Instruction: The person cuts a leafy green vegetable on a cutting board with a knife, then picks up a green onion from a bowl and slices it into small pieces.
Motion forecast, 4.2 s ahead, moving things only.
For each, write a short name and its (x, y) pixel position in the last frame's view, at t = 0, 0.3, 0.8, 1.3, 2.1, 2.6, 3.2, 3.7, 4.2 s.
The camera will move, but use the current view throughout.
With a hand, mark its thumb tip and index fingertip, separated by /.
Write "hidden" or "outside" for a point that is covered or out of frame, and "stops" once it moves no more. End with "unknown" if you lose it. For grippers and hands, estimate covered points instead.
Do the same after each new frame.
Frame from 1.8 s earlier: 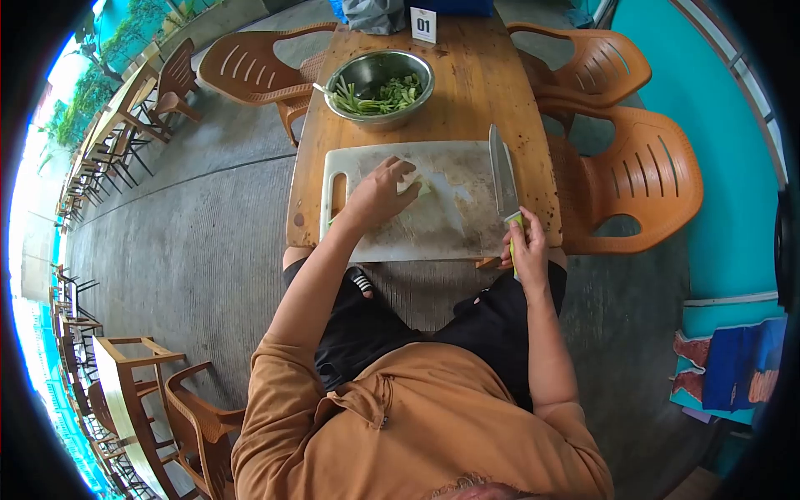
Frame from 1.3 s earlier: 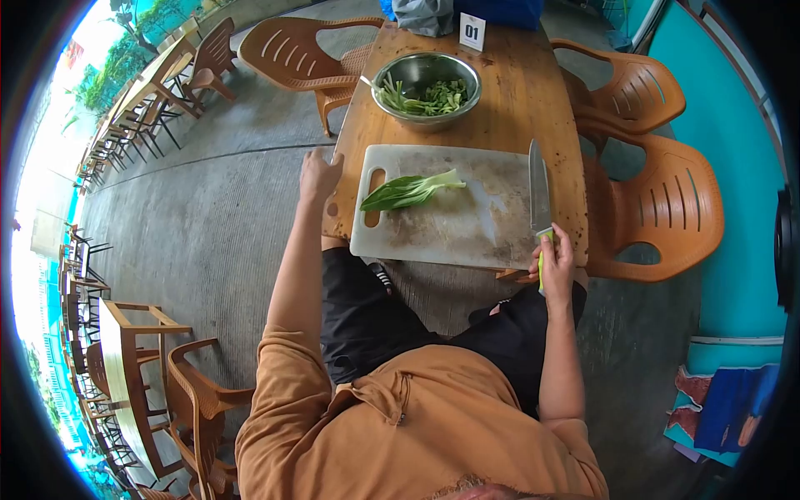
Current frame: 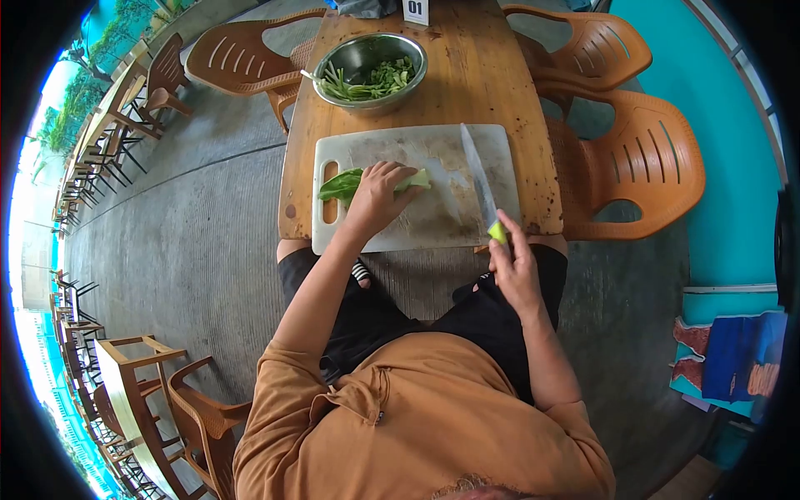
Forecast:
green-handled kitchen knife: (484, 190) (454, 205) (442, 208) (437, 210) (429, 201) (428, 195) (447, 207) (456, 211) (447, 214)
left hand: (417, 186)/(413, 168) (417, 184)/(412, 170) (414, 176)/(410, 169) (414, 174)/(411, 169) (413, 172)/(410, 168) (414, 172)/(410, 167) (414, 182)/(413, 171) (428, 189)/(429, 178) (428, 186)/(426, 177)
right hand: (491, 239)/(496, 209) (468, 261)/(473, 226) (456, 265)/(461, 229) (452, 265)/(456, 229) (440, 260)/(445, 218) (434, 242)/(440, 200) (455, 257)/(462, 216) (466, 265)/(474, 225) (455, 269)/(461, 228)

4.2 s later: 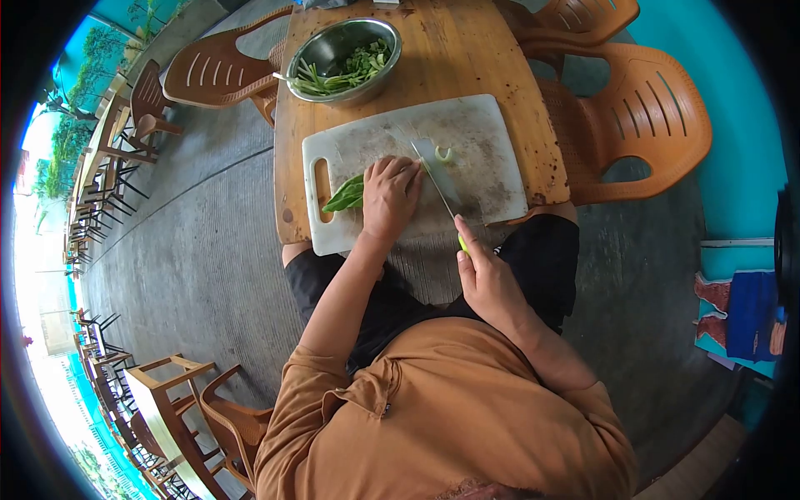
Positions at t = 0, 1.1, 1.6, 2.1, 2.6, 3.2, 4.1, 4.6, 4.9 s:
green-handled kitchen knife: (442, 197) (449, 191) (438, 196) (434, 195) (431, 187) (430, 191) (434, 197) (431, 197) (427, 188)
right hand: (458, 254)/(459, 211) (463, 246)/(464, 206) (457, 253)/(458, 210) (451, 253)/(453, 210) (446, 237)/(447, 195) (446, 242)/(444, 199) (452, 251)/(453, 208) (449, 253)/(450, 209) (441, 242)/(443, 198)

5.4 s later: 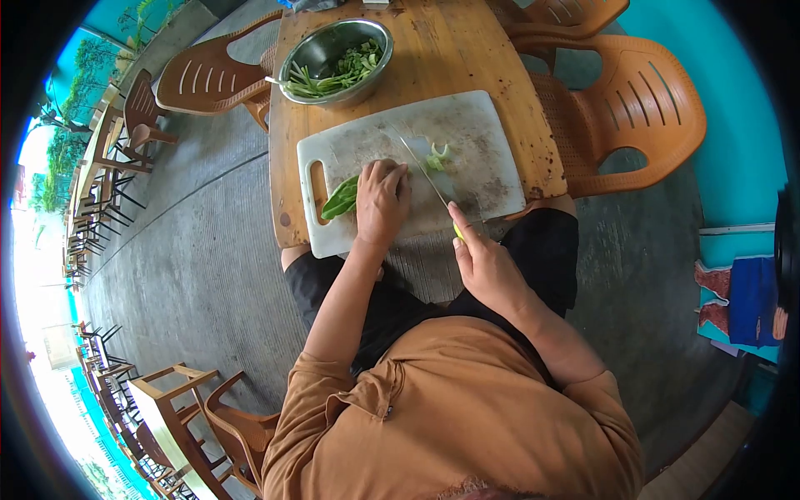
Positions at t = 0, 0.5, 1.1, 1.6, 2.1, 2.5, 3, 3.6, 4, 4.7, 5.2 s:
green-handled kitchen knife: (435, 190) (425, 197) (414, 187) (435, 186) (427, 194) (425, 196) (425, 194) (414, 182) (429, 193) stops
right hand: (454, 241)/(453, 197) (445, 251)/(446, 208) (432, 237)/(430, 195) (455, 236)/(453, 194) (449, 246)/(447, 202) (449, 249)/(445, 206) (452, 248)/(446, 206) (438, 235)/(432, 192) (456, 242)/(450, 200) (455, 243)/(453, 201) (450, 244)/(447, 203)

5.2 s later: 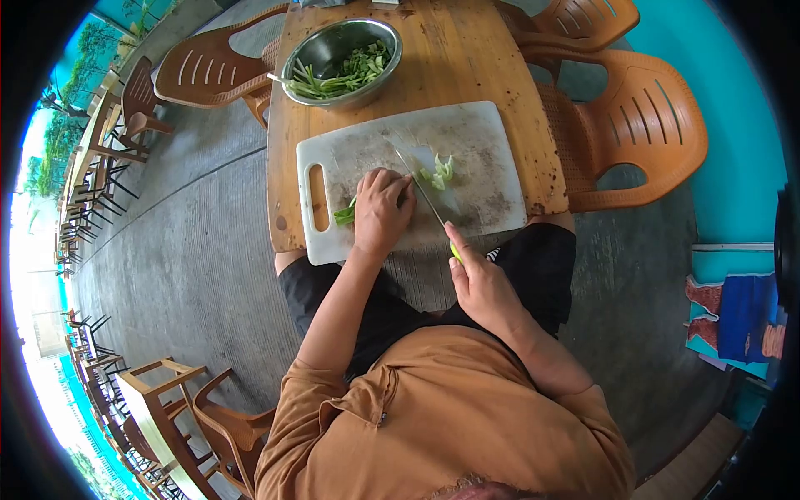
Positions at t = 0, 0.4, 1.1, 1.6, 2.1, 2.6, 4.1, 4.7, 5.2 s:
green-handled kitchen knife: (430, 205) (417, 188) (429, 208) (422, 203) (431, 201) (436, 198) (419, 194) (428, 203) (448, 206)
right hand: (451, 260)/(450, 218) (436, 241)/(436, 199) (450, 261)/(450, 218) (441, 254)/(441, 212) (450, 252)/(449, 211) (452, 250)/(454, 207) (435, 239)/(436, 197) (445, 254)/(446, 211) (462, 253)/(465, 211)

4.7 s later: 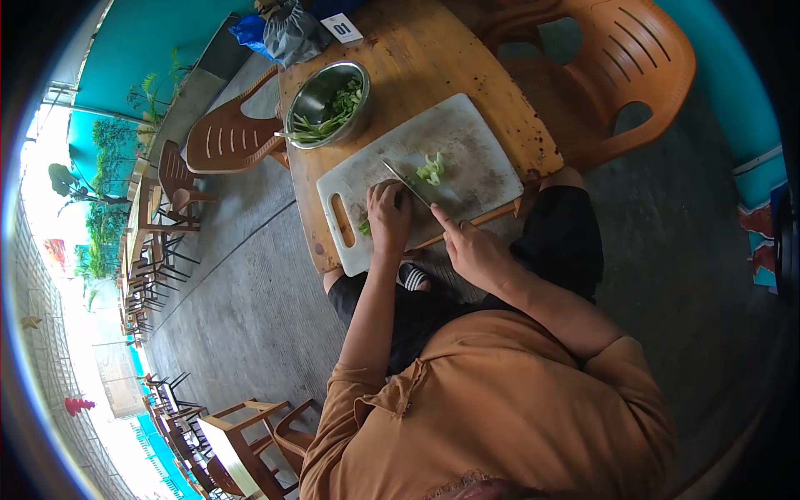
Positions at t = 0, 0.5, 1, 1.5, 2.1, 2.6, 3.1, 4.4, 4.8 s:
leafy green vegetable (bok choy): (365, 226) (368, 223) (368, 223) (368, 223) (368, 224) (368, 223) (366, 224) (398, 191) (396, 193)

